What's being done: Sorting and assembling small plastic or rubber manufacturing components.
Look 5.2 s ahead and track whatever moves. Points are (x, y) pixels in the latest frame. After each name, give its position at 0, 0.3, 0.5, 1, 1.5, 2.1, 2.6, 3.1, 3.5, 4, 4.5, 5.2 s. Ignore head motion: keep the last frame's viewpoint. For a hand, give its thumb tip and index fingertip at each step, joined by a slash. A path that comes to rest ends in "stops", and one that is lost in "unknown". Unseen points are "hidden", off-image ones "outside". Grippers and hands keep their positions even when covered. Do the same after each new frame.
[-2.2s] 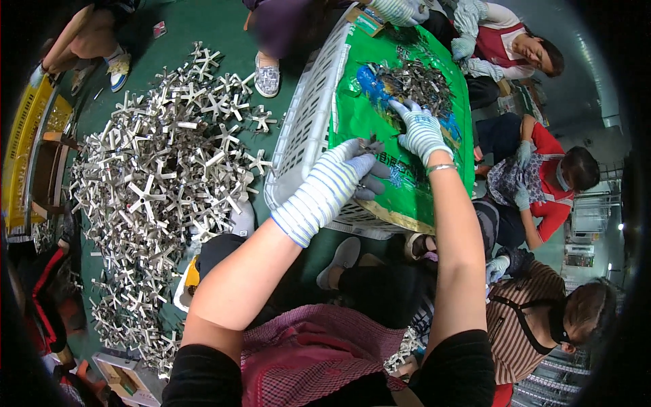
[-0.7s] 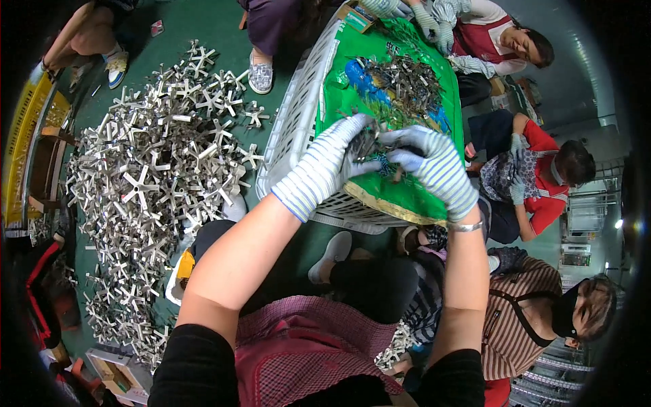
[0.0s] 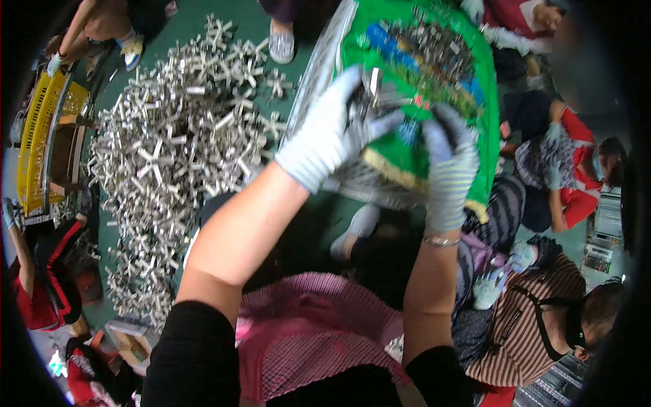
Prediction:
bunch of flat metal strips: (372, 99) (383, 102) (384, 119) (377, 121) (328, 96) (258, 69) (287, 72) (282, 70) (298, 74) (304, 76) (330, 100) (383, 120)
left hand: (353, 66)/(381, 70) (392, 62)/(403, 75) (390, 83)/(401, 101) (406, 128)/(400, 114) (239, 31)/(254, 28) (266, 45)/(282, 54) (296, 49)/(313, 60) (298, 49)/(315, 64) (308, 50)/(323, 59) (306, 60)/(320, 59) (341, 83)/(349, 85) (401, 133)/(395, 117)
right hand: (430, 126)/(439, 109) (423, 127)/(440, 105) (393, 132)/(401, 118) (392, 131)/(397, 109) (290, 211)/(290, 202) (278, 243)/(274, 239) (299, 241)/(293, 232) (297, 241)/(296, 239) (299, 232)/(299, 229) (310, 204)/(314, 202) (356, 167)/(350, 154) (427, 132)/(432, 120)

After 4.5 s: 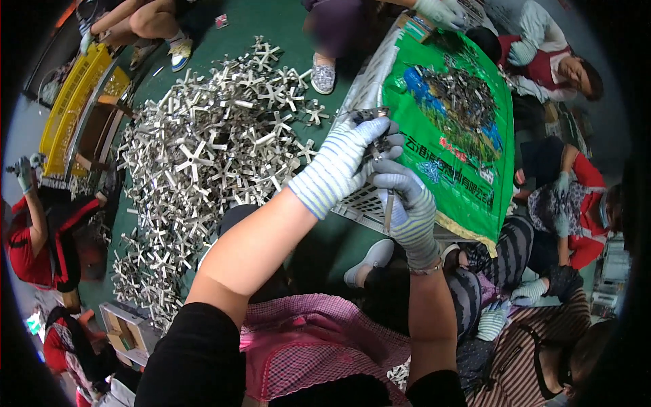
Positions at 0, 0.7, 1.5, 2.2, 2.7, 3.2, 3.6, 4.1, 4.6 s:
bunch of flat metal strips: (372, 132) (412, 155) (401, 150) (396, 143) (410, 167) (415, 168) (414, 170) (407, 174) (415, 175)
left hand: (383, 120)/(388, 123) (426, 167)/(421, 154) (411, 152)/(410, 147) (412, 145)/(411, 144) (424, 169)/(426, 166) (425, 180)/(425, 174) (425, 184)/(422, 178) (413, 185)/(412, 180) (425, 188)/(427, 181)
right hand: (387, 191)/(384, 179) (446, 169)/(452, 159) (475, 176)/(477, 169) (437, 184)/(442, 174) (438, 170)/(456, 156) (438, 170)/(457, 156) (435, 165)/(456, 153) (430, 170)/(442, 156) (439, 170)/(442, 163)

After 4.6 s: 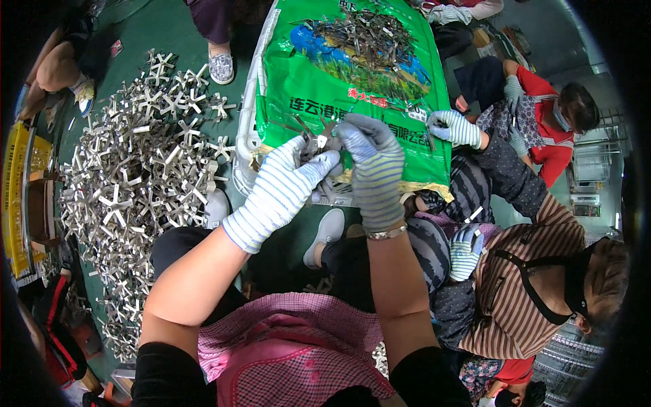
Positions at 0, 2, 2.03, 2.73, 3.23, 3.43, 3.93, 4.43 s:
bunch of flat metal strips: (317, 146) (270, 125) (270, 129) (225, 100) (279, 116) (265, 120) (273, 118) (274, 119)
left hand: (332, 157)/(335, 147) (265, 105)/(291, 99) (266, 106)/(292, 100) (234, 85)/(246, 85) (293, 119)/(286, 125) (287, 107)/(291, 125) (295, 112)/(299, 124) (295, 118)/(297, 127)
right hand: (345, 131)/(348, 121) (330, 140)/(332, 130) (331, 140)/(333, 130) (349, 151)/(339, 156) (406, 120)/(392, 118) (404, 124)/(406, 117) (350, 141)/(358, 126) (358, 140)/(364, 129)

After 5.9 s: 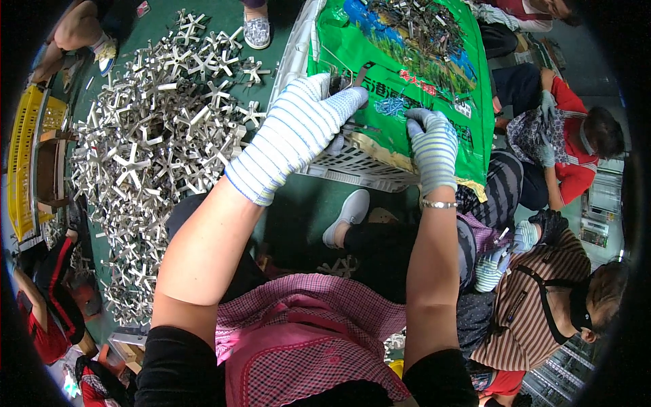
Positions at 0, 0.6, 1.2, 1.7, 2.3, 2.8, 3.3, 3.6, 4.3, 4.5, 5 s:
bunch of flat metal strips: (344, 89) (343, 86) (350, 93) (350, 94) (364, 106) (370, 109) (367, 112) (373, 120) (357, 116) (360, 113) (353, 102)
left hand: (365, 96)/(358, 106) (360, 94)/(356, 99) (369, 101)/(362, 110) (370, 103)/(362, 108) (382, 111)/(376, 121) (384, 121)/(372, 122) (381, 121)/(363, 125) (380, 127)/(373, 118) (385, 123)/(385, 123) (385, 120)/(383, 120) (378, 108)/(375, 113)
right hand: (409, 123)/(412, 115) (408, 123)/(415, 122) (411, 104)/(417, 102) (407, 107)/(403, 97) (392, 114)/(395, 99) (388, 103)/(403, 85) (388, 105)/(402, 88) (390, 107)/(400, 92) (468, 108)/(473, 99) (481, 118)/(483, 111) (482, 111)/(483, 105)

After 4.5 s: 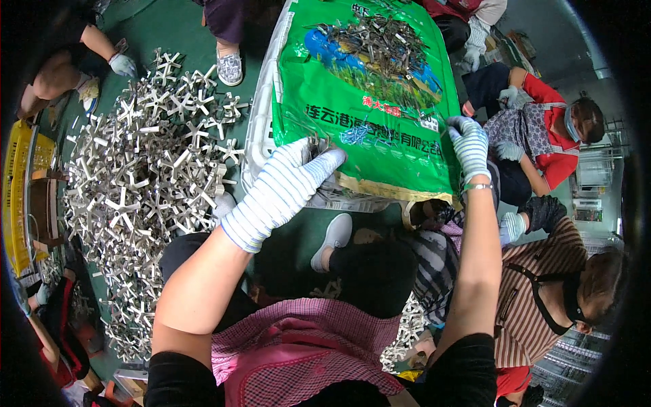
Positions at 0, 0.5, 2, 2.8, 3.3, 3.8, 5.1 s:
bunch of flat metal strips: (320, 151) (313, 141) (313, 136) (305, 130) (309, 132) (313, 145) (320, 133)
left hand: (343, 154)/(343, 153) (335, 143)/(335, 147) (331, 143)/(333, 136) (319, 135)/(327, 130) (324, 139)/(334, 136) (325, 156)/(334, 147) (337, 135)/(337, 126)
right hand: (450, 128)/(450, 121) (450, 121)/(451, 115) (425, 102)/(429, 101) (398, 138)/(400, 134) (366, 142)/(373, 139) (365, 138)/(374, 138) (385, 139)/(376, 139)

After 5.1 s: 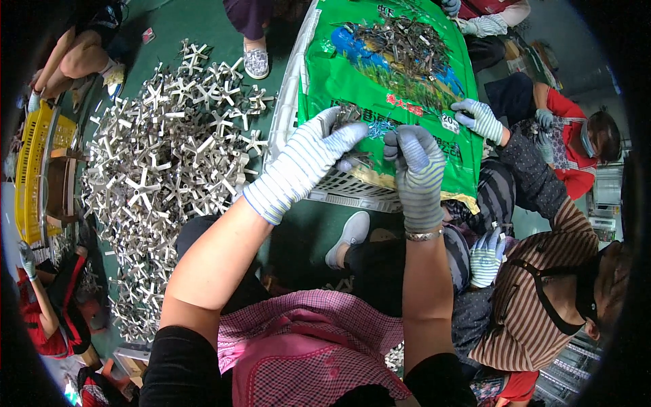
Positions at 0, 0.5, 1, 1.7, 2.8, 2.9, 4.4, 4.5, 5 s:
bunch of flat metal strips: (347, 122) (335, 129) (342, 125) (348, 130) (346, 128) (342, 127) (326, 181) (319, 181) (326, 190)
left hand: (363, 125)/(363, 118) (349, 118)/(356, 120) (356, 137)/(355, 125) (359, 142)/(354, 130) (357, 125)/(361, 122) (355, 124)/(359, 122) (350, 177)/(357, 190) (346, 174)/(352, 193) (358, 165)/(361, 176)
right hand: (407, 133)/(398, 133) (399, 135)/(391, 134) (402, 131)/(394, 131) (368, 140)/(376, 135) (404, 123)/(402, 114) (414, 122)/(412, 113) (337, 146)/(329, 118) (328, 160)/(317, 130) (365, 157)/(357, 132)

